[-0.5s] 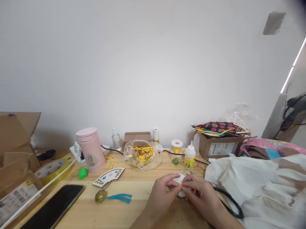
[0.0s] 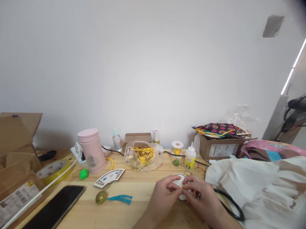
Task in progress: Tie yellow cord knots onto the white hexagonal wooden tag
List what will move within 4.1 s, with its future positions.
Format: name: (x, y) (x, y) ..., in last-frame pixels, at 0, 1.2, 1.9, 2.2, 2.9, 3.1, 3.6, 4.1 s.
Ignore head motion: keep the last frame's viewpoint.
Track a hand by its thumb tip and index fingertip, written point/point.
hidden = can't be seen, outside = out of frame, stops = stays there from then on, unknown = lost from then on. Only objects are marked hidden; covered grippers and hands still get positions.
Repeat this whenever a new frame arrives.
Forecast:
yellow cord: (182, 188) (183, 196) (183, 193) (183, 196) (185, 197) (184, 197) (184, 192) (184, 194)
right hand: (185, 189)/(180, 193) (191, 198)/(186, 200) (185, 193)/(186, 198) (187, 196)/(186, 201) (185, 189)/(184, 196) (184, 188)/(186, 198) (187, 188)/(187, 193) (181, 192)/(181, 198)

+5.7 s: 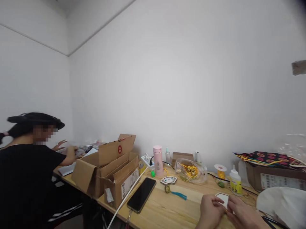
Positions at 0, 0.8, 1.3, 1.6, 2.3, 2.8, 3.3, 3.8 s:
yellow cord: hidden (233, 216) (228, 210) (223, 200) (223, 198) (220, 196) (220, 194) (217, 195)
white hexagonal wooden tag: (222, 200) (228, 205) (222, 182) stops
left hand: (223, 210)/(223, 203) (227, 212)/(225, 205) (225, 208)/(221, 201) (221, 197)/(217, 193) (221, 196)/(222, 200) (223, 197)/(220, 199) (223, 195)/(221, 196) (220, 192)/(219, 194)
right hand: (227, 210)/(228, 215) (253, 205)/(260, 217) (235, 213)/(233, 207) (223, 198)/(224, 201) (227, 196)/(223, 199) (230, 196)/(226, 198) (233, 192)/(231, 195) (218, 191)/(215, 190)

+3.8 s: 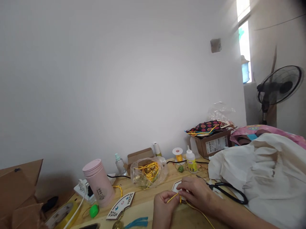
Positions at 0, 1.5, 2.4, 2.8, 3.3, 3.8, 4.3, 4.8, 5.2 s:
yellow cord: (181, 199) (184, 199) (184, 203) (183, 204) (184, 205) (184, 205) (184, 206) (185, 206) (186, 207)
left hand: (183, 194)/(182, 195) (183, 198)/(185, 200) (183, 198)/(184, 197) (183, 199)/(185, 201) (183, 200)/(184, 201) (183, 200)/(184, 201) (184, 203)/(186, 204) stops
right hand: (181, 191)/(177, 192) (189, 196)/(187, 200) (187, 193)/(187, 199) (188, 192)/(187, 198) (186, 197)/(184, 202) (185, 197)/(186, 204) (185, 201)/(183, 204) (186, 198)/(187, 207) (187, 200)/(188, 207)

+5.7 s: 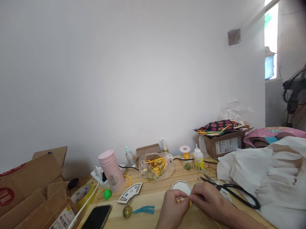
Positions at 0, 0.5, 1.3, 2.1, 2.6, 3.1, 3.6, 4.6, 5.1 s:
left hand: (190, 197)/(191, 198) (189, 199)/(192, 201) (191, 200)/(195, 199) (191, 199)/(195, 203) (189, 197)/(193, 200) (189, 197)/(193, 199) (188, 196)/(194, 199) (189, 196)/(190, 195) (188, 198)/(191, 199)
right hand: (191, 194)/(192, 202) (192, 192)/(191, 200) (197, 196)/(194, 203) (196, 191)/(195, 198) (192, 194)/(189, 200) (194, 193)/(192, 196) stops

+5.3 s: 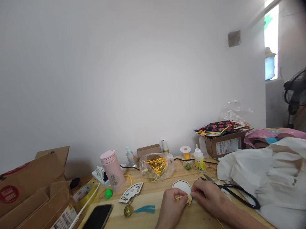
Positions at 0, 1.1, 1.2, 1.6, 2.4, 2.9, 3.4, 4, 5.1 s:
right hand: (194, 193)/(194, 197) (188, 199)/(188, 207) (190, 196)/(184, 201) (187, 200)/(182, 189) (192, 198)/(190, 204) (193, 196)/(194, 203) (194, 197)/(194, 204) (191, 193)/(197, 211) (194, 192)/(196, 193)

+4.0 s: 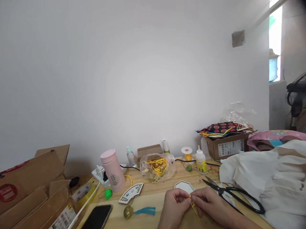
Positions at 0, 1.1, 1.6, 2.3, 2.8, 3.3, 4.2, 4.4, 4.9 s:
yellow cord: (193, 204) (194, 206) (202, 191) (198, 203) (198, 203) (198, 201) (200, 196) (200, 197) (203, 200)
right hand: (192, 196)/(199, 214) (196, 194)/(198, 195) (223, 162)/(233, 179) (207, 172)/(207, 184) (196, 204)/(196, 208) (193, 198)/(197, 208) (193, 188)/(194, 199) (194, 183)/(197, 195) (195, 182)/(203, 197)

